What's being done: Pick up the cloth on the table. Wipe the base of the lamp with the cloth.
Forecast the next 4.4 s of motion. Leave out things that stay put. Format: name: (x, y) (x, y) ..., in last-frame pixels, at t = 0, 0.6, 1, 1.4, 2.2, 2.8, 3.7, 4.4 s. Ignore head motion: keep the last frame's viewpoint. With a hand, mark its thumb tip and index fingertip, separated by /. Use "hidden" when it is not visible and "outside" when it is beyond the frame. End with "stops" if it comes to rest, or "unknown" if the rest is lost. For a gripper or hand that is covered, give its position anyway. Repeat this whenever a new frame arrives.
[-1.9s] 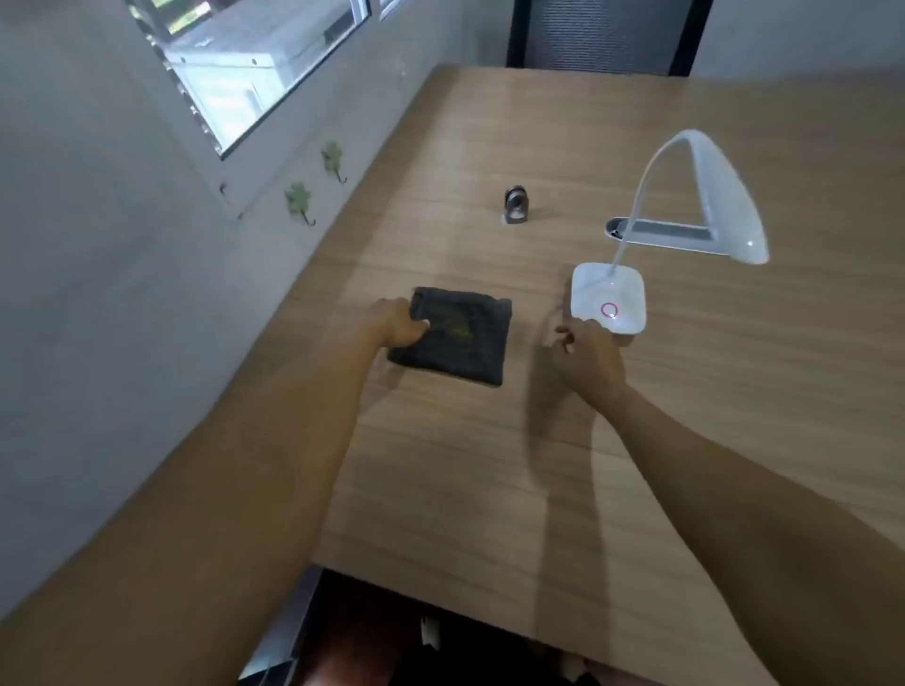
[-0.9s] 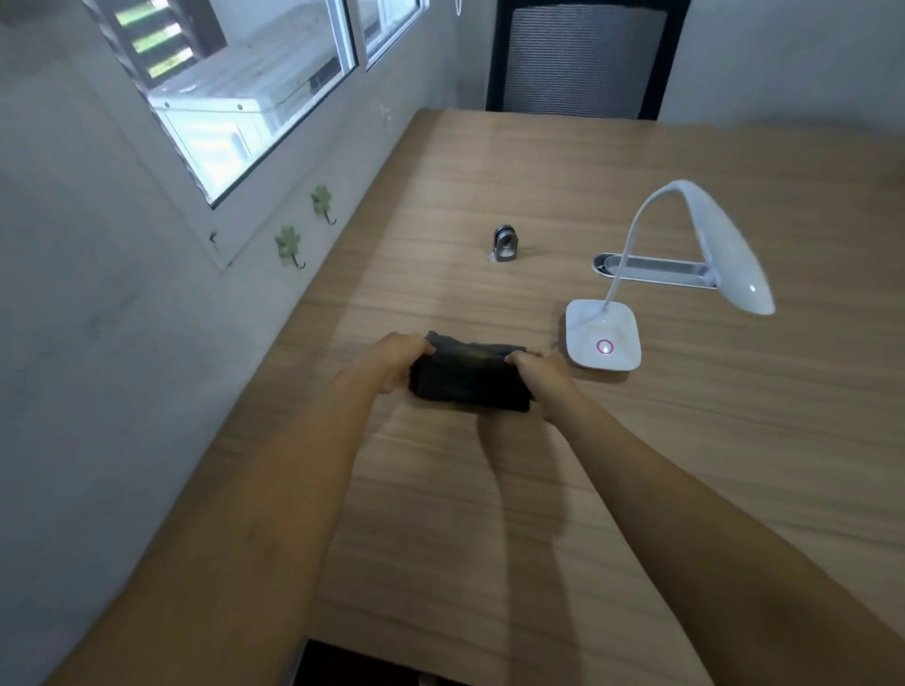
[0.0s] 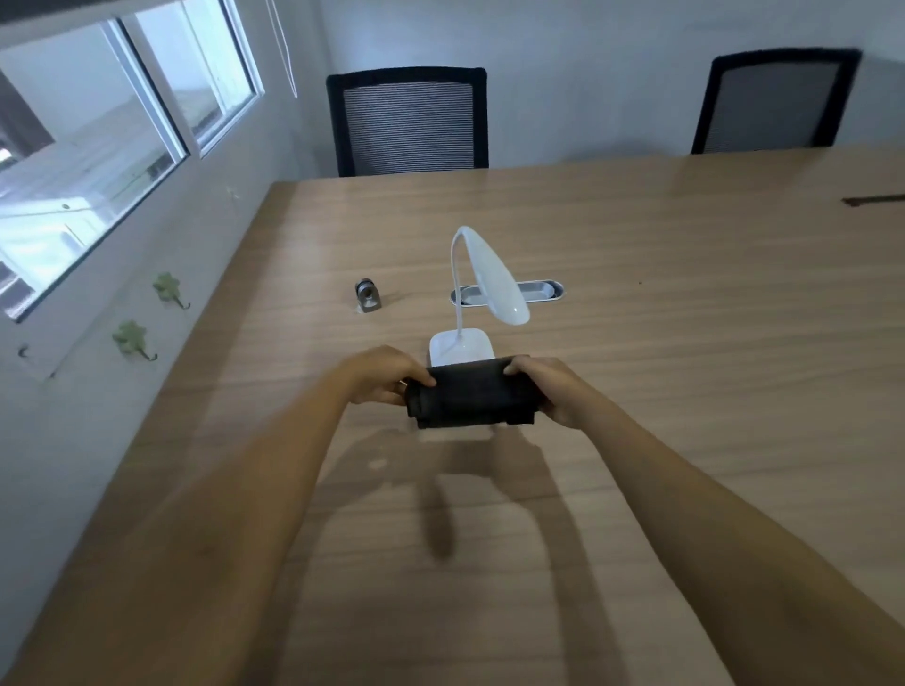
dark folded cloth: (474, 393) (499, 395) (528, 386) (479, 340) (473, 357) (453, 365) (478, 392) (492, 368)
left hand: (431, 383)/(425, 382) (469, 404)/(466, 402) (438, 292)/(435, 318) (468, 211)/(474, 255) (470, 220)/(477, 263) stops
right hand: (504, 370)/(504, 375) (541, 360)/(489, 367) (531, 366)/(530, 354) (494, 350)/(487, 341) (482, 370)/(471, 341) (468, 374)/(453, 353) (494, 403)/(462, 381) (512, 380)/(499, 360)

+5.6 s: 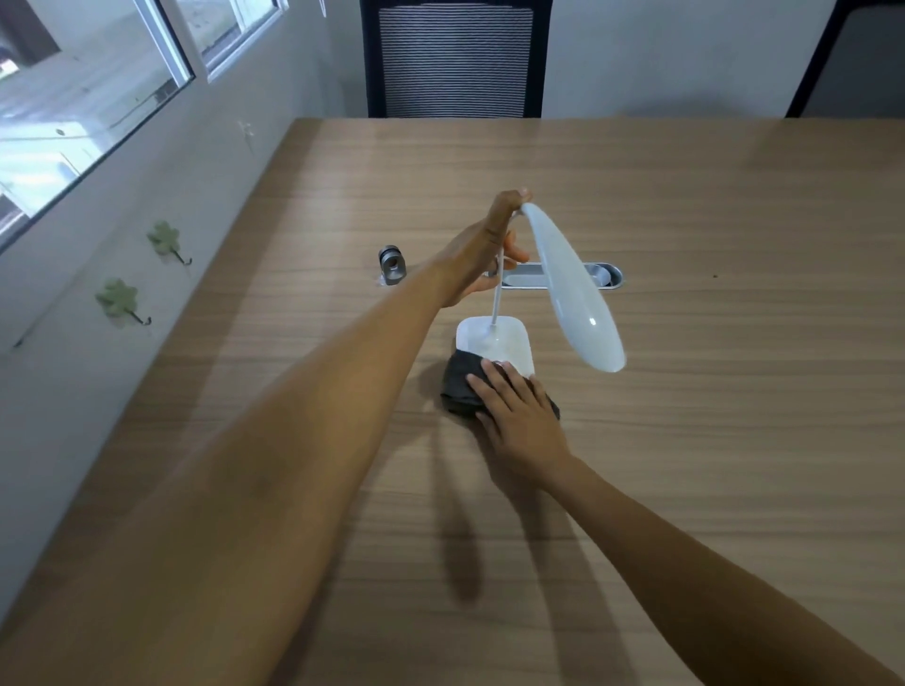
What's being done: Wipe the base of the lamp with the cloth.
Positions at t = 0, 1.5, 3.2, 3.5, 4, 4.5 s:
dark folded cloth: (474, 385) (502, 332) (525, 356) (523, 348) (527, 358) (531, 362)
left hand: (535, 191)/(527, 248) (542, 206)/(521, 247) (481, 334)/(482, 309) stops
right hand: (482, 412)/(476, 384) (506, 344)/(508, 318) (536, 388)/(536, 374) (531, 364)/(523, 333) (536, 379)/(525, 353) (540, 381)/(527, 358)

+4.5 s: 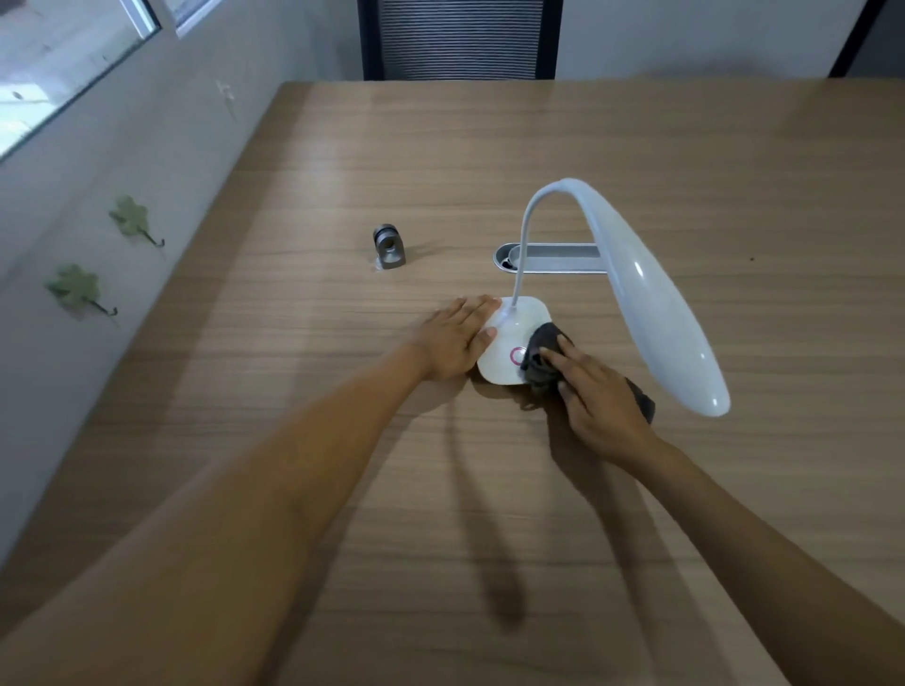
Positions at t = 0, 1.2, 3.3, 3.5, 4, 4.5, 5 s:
dark folded cloth: (546, 359) (531, 371) hidden (522, 344) (526, 345) (526, 354) (558, 320)
left hand: (492, 328)/(491, 299) (493, 331)/(496, 302) (494, 334)/(497, 300) (496, 333)/(497, 301) (497, 327)/(495, 298) (490, 338)/(491, 305) (509, 359)/(495, 309)
right hand: (556, 383)/(540, 354) (494, 401)/(480, 367) unknown

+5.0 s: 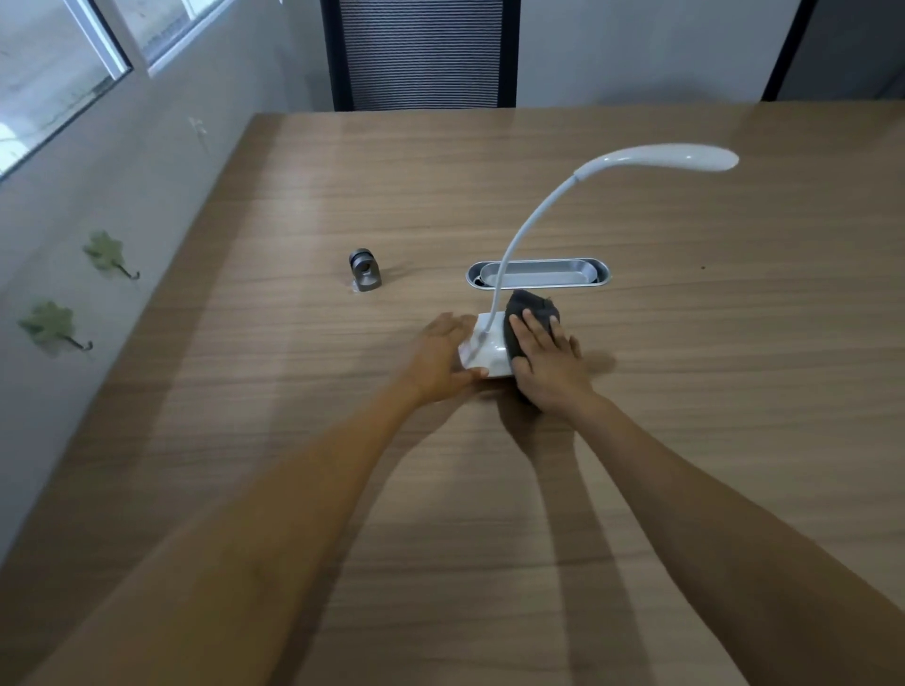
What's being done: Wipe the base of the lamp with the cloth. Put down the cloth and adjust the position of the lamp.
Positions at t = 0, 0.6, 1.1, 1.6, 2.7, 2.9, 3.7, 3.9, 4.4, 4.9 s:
dark folded cloth: (526, 332) (522, 335) (538, 349) (541, 351) (518, 421) (418, 429) (269, 506) stops
white gooseneck desk lamp: (495, 344) (494, 344) (503, 344) (505, 345) (513, 349) (513, 349) (513, 349) (513, 349) (508, 346) (492, 357)
left hand: (485, 371)/(470, 325) (487, 369)/(479, 320) (488, 369)/(480, 322) (485, 372)/(480, 322) (484, 417)/(481, 415) (385, 418)/(382, 415) (321, 416)/(302, 394) (427, 389)/(409, 359) (516, 397)/(484, 364) (462, 364)/(445, 343)
right hand: (520, 355)/(517, 317) (508, 343)/(507, 316) (526, 363)/(527, 332) (525, 369)/(531, 339) (563, 368)/(565, 380) (470, 368)/(464, 380) (413, 434)/(416, 418) (549, 364)/(538, 365) (548, 340)/(536, 328) (540, 389)/(525, 381)

